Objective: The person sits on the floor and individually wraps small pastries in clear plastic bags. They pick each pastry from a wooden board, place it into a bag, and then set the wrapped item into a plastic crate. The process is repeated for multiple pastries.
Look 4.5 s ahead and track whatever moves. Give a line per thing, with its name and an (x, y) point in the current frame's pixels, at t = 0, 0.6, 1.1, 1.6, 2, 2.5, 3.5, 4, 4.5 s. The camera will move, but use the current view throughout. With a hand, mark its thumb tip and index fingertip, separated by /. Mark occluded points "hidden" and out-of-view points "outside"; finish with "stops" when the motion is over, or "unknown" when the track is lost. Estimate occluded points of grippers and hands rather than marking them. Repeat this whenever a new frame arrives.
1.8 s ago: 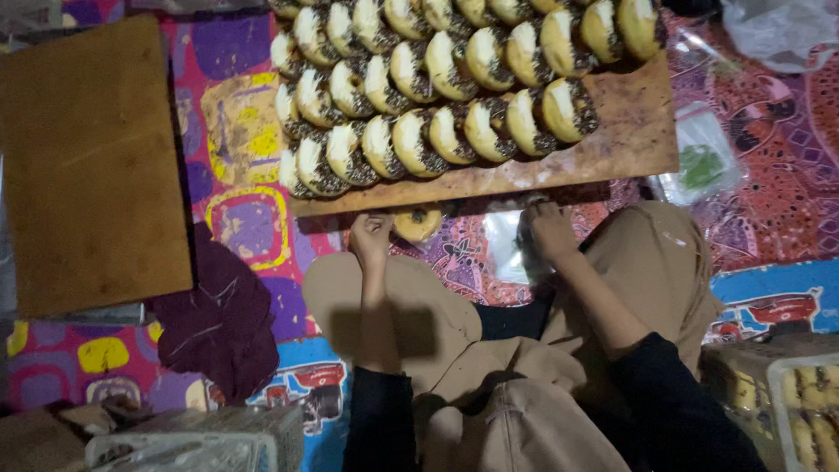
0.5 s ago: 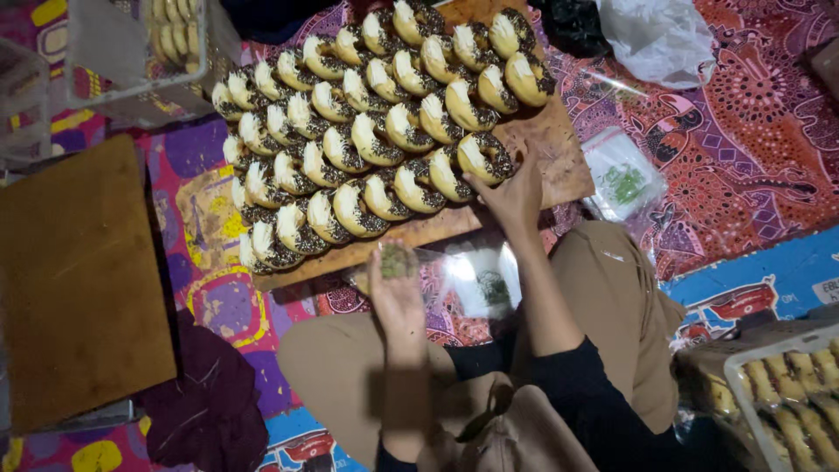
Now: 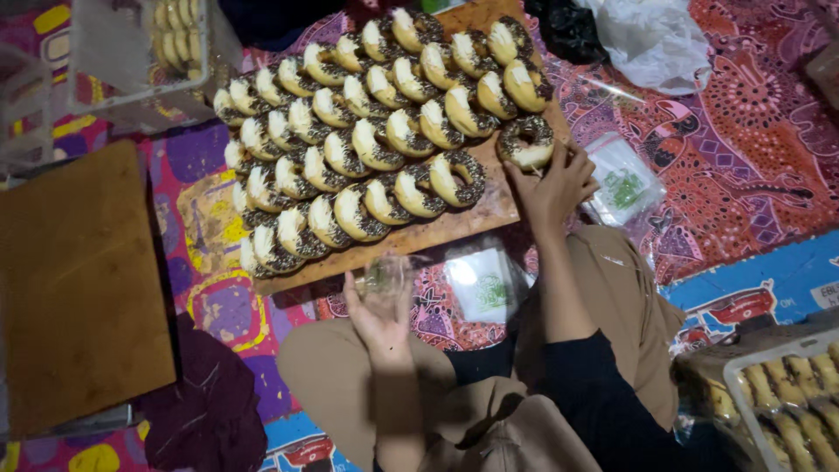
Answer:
chocolate and cheese donut: (526, 143) (432, 305) (373, 281) (473, 357) (478, 388) (377, 323) (358, 364) (390, 271) (373, 336)
stack of wrapped donuts: (368, 283) (368, 283) (368, 283) (368, 283) (368, 283) (368, 283) (368, 283) (386, 261) (347, 309)
clear bag with green logo: (384, 279) (406, 297) (358, 286) (467, 352) (478, 385) (378, 322) (366, 364) (391, 271) (377, 336)
left hand: (348, 276)/(368, 267) (372, 299)/(390, 262) (353, 314)/(373, 240) (448, 325)/(454, 318) (458, 362)/(458, 352) (381, 357)/(358, 330) (337, 375)/(328, 374) (374, 254)/(367, 248) (377, 331)/(351, 307)
right hand: (505, 169)/(554, 144) (450, 340)/(462, 290) (402, 337)/(402, 273) (448, 329)/(448, 314) (472, 369)/(446, 354) (473, 327)/(476, 288) (394, 372)/(400, 383) (393, 262)/(420, 257) (375, 345)/(388, 288)

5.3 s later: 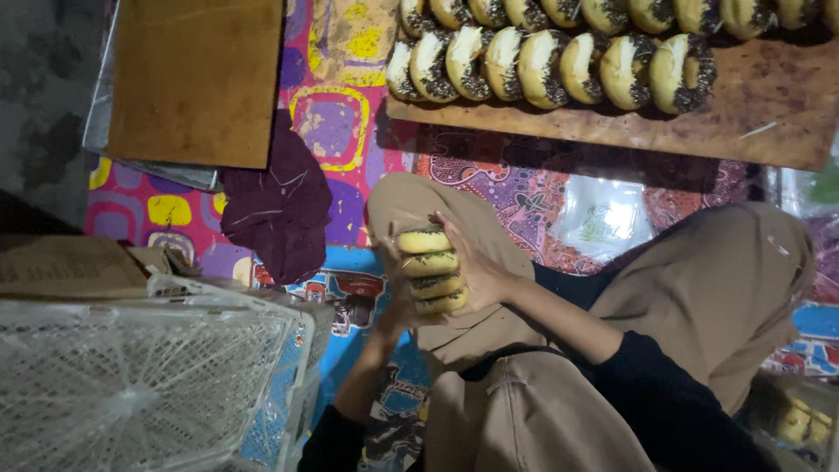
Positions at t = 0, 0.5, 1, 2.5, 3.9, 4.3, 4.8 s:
chocolate and cheese donut: (440, 302) (653, 334) outside hidden hidden hidden hidden
chocolate and cheese donut: (682, 73) (682, 73) (682, 73) (682, 73) (759, 65) (672, 218) (667, 219)
stack of wrapped donuts: (429, 262) (748, 291) outside hidden hidden hidden hidden
clear bag with green logo: (440, 302) (653, 334) outside hidden hidden hidden hidden
clear bag with green logo: (600, 219) (600, 219) (600, 219) (621, 218) (550, 169) (590, 178) (643, 194)
left hand: (465, 307)/(429, 240) (661, 359)/(622, 228) (670, 271)/(678, 262) (502, 261)/(501, 251) (504, 153)/(517, 143) (530, 158)/(552, 139) (569, 176)/(567, 150)
right hand: (440, 315)/(432, 223) (623, 349)/(671, 279) outside (610, 207)/(616, 205) (696, 96)/(779, 91) (646, 259)/(698, 220) (649, 258)/(700, 201)

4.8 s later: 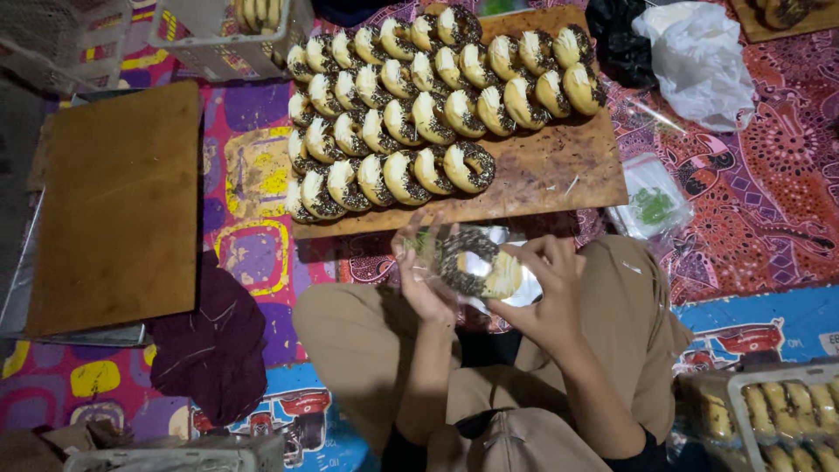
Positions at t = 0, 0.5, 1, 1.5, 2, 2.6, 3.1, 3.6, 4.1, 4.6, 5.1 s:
chocolate and cheese donut: (478, 266) (423, 237) (490, 320) (518, 356) (448, 262) (438, 312) (393, 277) (381, 294) (434, 246) (434, 243) (433, 239)
clear bag with green logo: (435, 252) (407, 227) (490, 317) (516, 356) (444, 263) (439, 311) (394, 279) (381, 296) (434, 247) (433, 243) (433, 239)
clear bag with green logo: hidden hidden hidden hidden hidden hidden (507, 267) (507, 267) (498, 266) (456, 233) (367, 250)
left hand: (413, 249)/(410, 229) (397, 242)/(415, 185) (492, 302)/(493, 282) (499, 324)/(493, 329) (436, 286)/(431, 256) (400, 270)/(409, 283) (360, 244)/(367, 256) (349, 307)/(347, 310) (466, 258)/(442, 239) (441, 238)/(427, 220) (343, 245)/(351, 235)
right hand: (487, 301)/(502, 247) (451, 278)/(453, 221) (485, 283)/(487, 277) (523, 327)/(500, 302) (542, 264)/(554, 210) (460, 265)/(454, 279) (414, 238)/(415, 250) (444, 289)/(457, 298) (510, 272)/(511, 274) (458, 296)/(458, 247) (529, 182)/(571, 155)

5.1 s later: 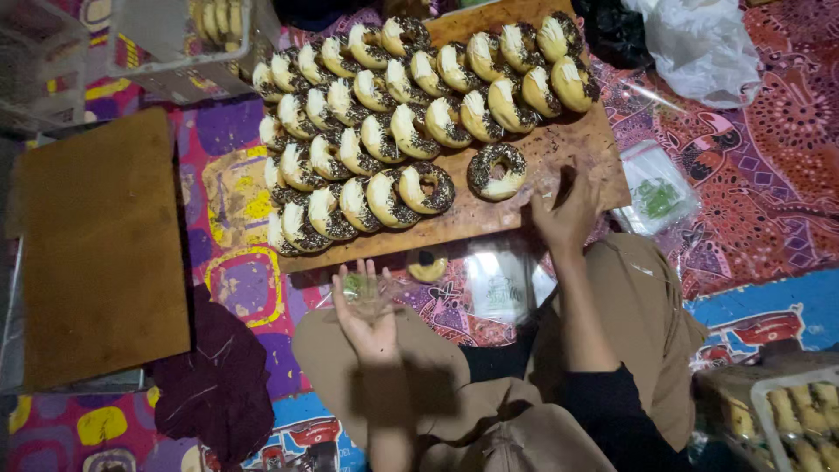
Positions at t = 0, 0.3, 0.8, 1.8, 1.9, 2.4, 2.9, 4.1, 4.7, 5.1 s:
chocolate and cheese donut: (497, 172) (505, 173) (432, 304) (419, 316) (415, 309) (442, 311) (507, 384) (437, 356) (397, 348) (434, 259)
clear bag with green logo: (361, 290) (388, 279) (403, 293) (406, 310) (407, 306) (446, 307) (505, 380) (437, 356) (397, 348) (434, 259)
left hand: (336, 282)/(345, 267) (349, 274)/(372, 255) (369, 291)/(384, 254) (385, 302)/(377, 252) (386, 297)/(375, 245) (413, 286)/(418, 267) (488, 347)/(492, 342) (401, 307)/(415, 312) (373, 349)/(363, 355) (414, 255)/(403, 261)
right hand: (527, 195)/(570, 161) (489, 195)/(533, 165) (444, 325)/(455, 278) (442, 333)/(448, 273) (434, 329)/(443, 265) (479, 332)/(469, 320) (490, 359)/(476, 332) (442, 315)/(431, 300) (437, 355)/(438, 363) (516, 266)/(513, 253)

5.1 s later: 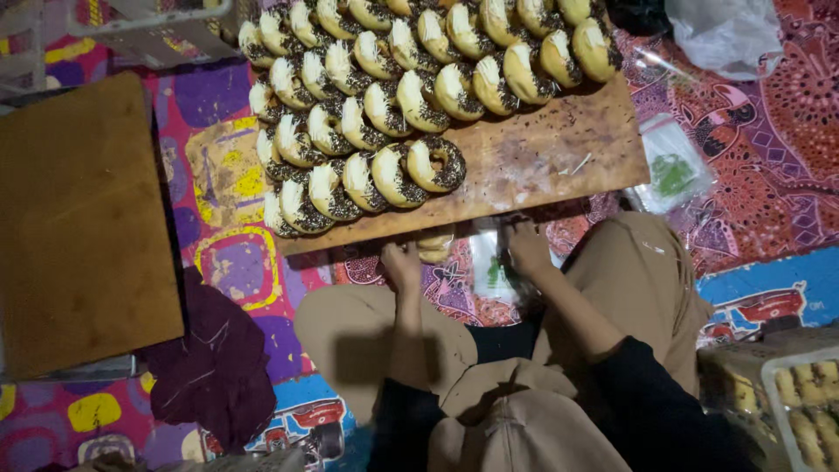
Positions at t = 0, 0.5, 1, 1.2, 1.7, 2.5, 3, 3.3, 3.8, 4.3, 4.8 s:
chocolate and cheese donut: (435, 164) (435, 164) (434, 168) (464, 164) (473, 167) (396, 288) (508, 387) (510, 385) (431, 306) (418, 334) (419, 309)
clear bag with green logo: (498, 262) (526, 272) (336, 313) (355, 303) (370, 281) (376, 316) (514, 420) (521, 417) (432, 322) (418, 340) (418, 312)
left hand: (411, 236)/(399, 242) (558, 280)/(567, 257) (316, 283)/(321, 274) (335, 279)/(338, 271) (338, 267)/(359, 248) (370, 274)/(396, 230) (485, 325)/(487, 328) (490, 348)/(483, 350) (442, 330)/(407, 297) (374, 294)/(383, 295) (414, 323)/(408, 304)
right hand: (515, 245)/(512, 231) (535, 283)/(529, 268) (417, 192)/(470, 147) (464, 197)/(500, 120) (464, 182)/(528, 124) (435, 321)/(427, 285) (480, 336)/(482, 310) (521, 339)/(503, 323) (456, 329)/(457, 271) (437, 274)/(432, 276) (445, 304)/(442, 309)

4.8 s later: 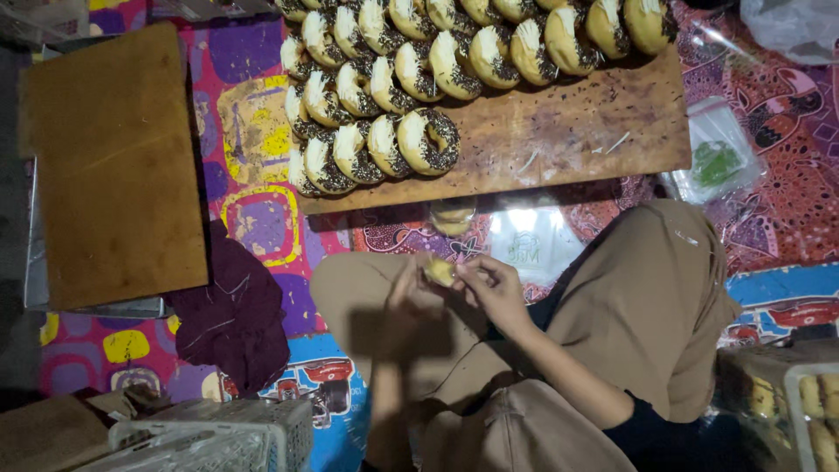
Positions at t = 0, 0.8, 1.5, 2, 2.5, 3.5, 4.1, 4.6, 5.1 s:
chocolate and cheese donut: (439, 273) (398, 284) (456, 211) (451, 218) (451, 218) (451, 218) (451, 218) (451, 218) hidden
chocolate and cheese donut: (429, 142) (429, 142) (429, 142) (429, 142) (431, 154) (454, 269) (462, 307) (509, 357) (441, 288)
clear bag with green logo: (439, 273) (398, 284) (456, 211) (451, 218) (451, 218) (451, 218) (451, 218) (451, 218) hidden
clear bag with green logo: (528, 244) (528, 244) (524, 244) (571, 246) (358, 265) (432, 255) (465, 293) (510, 343) (444, 276)
left hand: (432, 288)/(428, 269) (377, 299)/(373, 302) (435, 219)/(422, 217) (599, 298)/(609, 290) (339, 249)/(363, 228) (385, 249)/(406, 211) (405, 261)/(398, 234) (483, 318)/(483, 312) (437, 317)/(411, 270)
right hand: (465, 272)/(461, 277) (436, 287)/(438, 298) (530, 239)/(532, 240) (569, 288)/(565, 264) (420, 175)/(467, 147) (463, 292)/(496, 219) (452, 285)/(447, 273) (514, 325)/(489, 303) (508, 298)/(516, 254)

